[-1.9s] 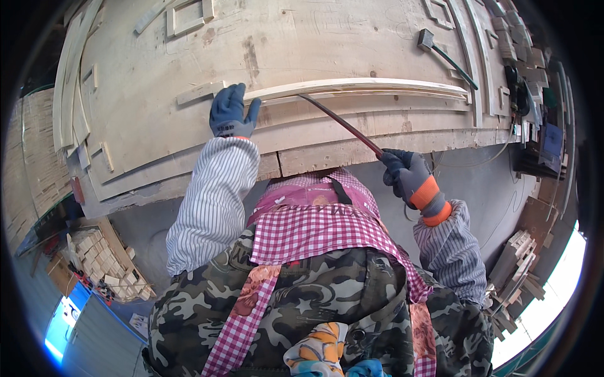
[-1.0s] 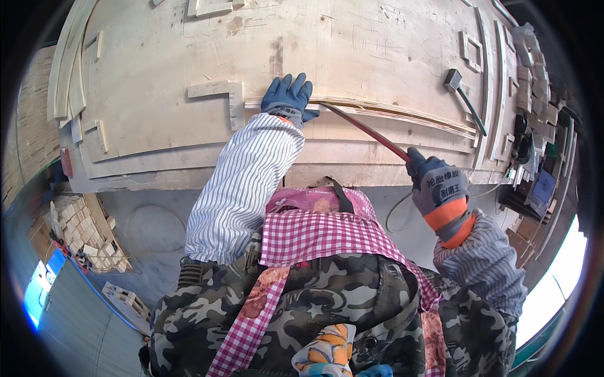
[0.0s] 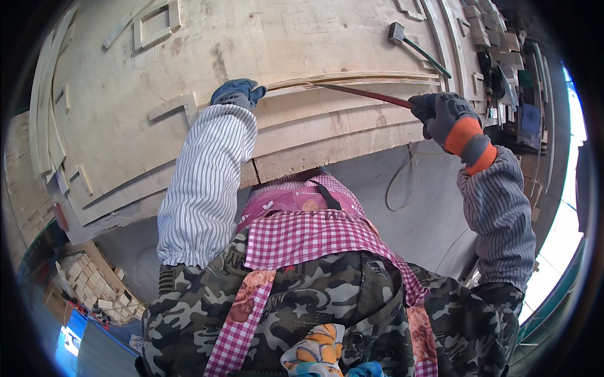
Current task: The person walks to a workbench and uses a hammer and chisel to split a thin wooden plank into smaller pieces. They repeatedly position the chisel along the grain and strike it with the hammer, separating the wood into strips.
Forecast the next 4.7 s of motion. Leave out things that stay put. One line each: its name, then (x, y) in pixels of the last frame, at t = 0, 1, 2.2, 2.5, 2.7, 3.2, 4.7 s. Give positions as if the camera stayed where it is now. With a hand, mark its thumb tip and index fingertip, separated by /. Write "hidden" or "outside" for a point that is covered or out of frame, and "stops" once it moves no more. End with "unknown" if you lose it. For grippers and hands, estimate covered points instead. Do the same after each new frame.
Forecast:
red metal pry bar (chisel): (369, 94) (382, 96) (341, 133) (369, 139) (399, 133) (382, 71) (382, 71)
long split wooden plank: (335, 79) (359, 84) (346, 85) (361, 91) (341, 83) (343, 29) (416, 130)
left hand: (264, 89)/(250, 83) (308, 92)/(288, 87) (281, 101)/(273, 84) (287, 119)/(268, 98) (262, 130)/(240, 109) (244, 153)/(220, 139) unknown
right hand: (421, 113)/(416, 109) (424, 124)/(417, 120) (371, 186)/(369, 162) (394, 184)/(393, 167) (404, 178)/(407, 164) (427, 58)/(414, 43) unknown

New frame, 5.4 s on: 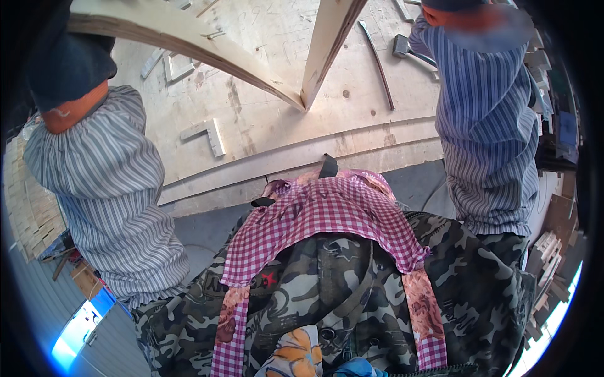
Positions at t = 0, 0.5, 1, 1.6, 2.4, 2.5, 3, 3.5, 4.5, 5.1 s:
red metal pry bar (chisel): (379, 64) (379, 64) (396, 39) (423, 67) (430, 61) (430, 54) (433, 53) (427, 38) (395, 33) (404, 19)
long split wooden plank: (193, 80) (182, 84) (223, 137) (272, 108) (266, 74) (266, 75) (262, 68) (263, 69) (265, 69) (271, 70)

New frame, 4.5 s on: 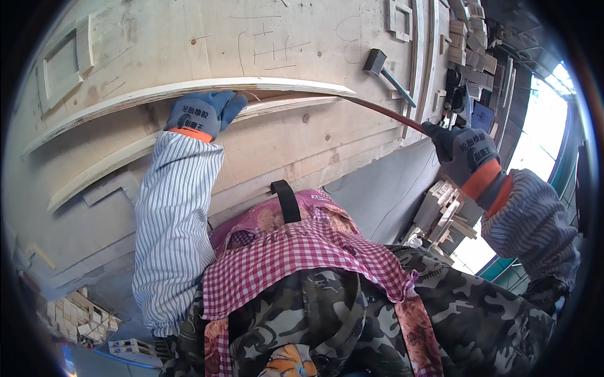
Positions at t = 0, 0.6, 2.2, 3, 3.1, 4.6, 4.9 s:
red metal pry bar (chisel): (387, 111) (396, 96) (393, 68) (386, 113) (384, 107) (390, 133) (387, 141)
long split wooden plank: (203, 92) (211, 97) (210, 98) (207, 89) (205, 90) (190, 95) (184, 103)
left hand: (243, 102)/(225, 93) (238, 104)/(224, 98) (228, 106)/(216, 101) (223, 90)/(211, 85) (222, 91)/(210, 87) (235, 96)/(231, 88) (240, 108)/(234, 95)
right hand: (442, 147)/(432, 129) (450, 106)/(434, 99) (433, 41)/(429, 44) (427, 130)/(418, 113) (426, 120)/(418, 106) (414, 165)/(412, 149) (405, 177)/(398, 162)

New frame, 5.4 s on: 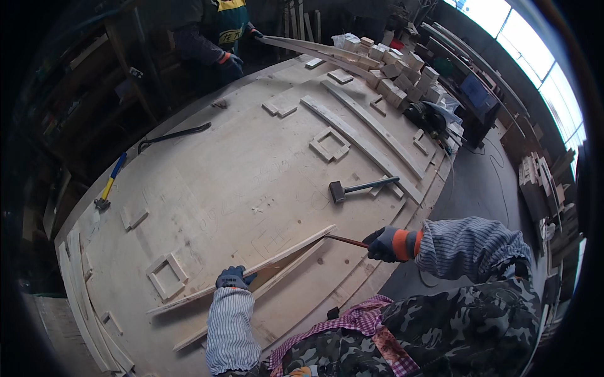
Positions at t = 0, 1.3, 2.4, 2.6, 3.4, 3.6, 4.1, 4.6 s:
red metal pry bar (chisel): (349, 241) (344, 256) (345, 228) (340, 222) (319, 206) (320, 212) (331, 222) (312, 214)
long split wooden plank: (250, 276) (259, 281) (261, 281) (262, 281) (265, 288) stops
left hand: (256, 277)/(241, 272) (252, 281)/(240, 275) (256, 281)/(242, 277) (256, 282)/(243, 278) (260, 290)/(247, 286) (257, 288)/(245, 284) (256, 285)/(243, 282) (259, 290)/(247, 285)
right hand: (371, 256)/(365, 254) (369, 273)/(363, 262) (374, 218)/(371, 215) (364, 211)/(363, 209) (312, 175)/(312, 175) (323, 181)/(323, 181) (354, 207)/(350, 206) (315, 187)/(312, 187)

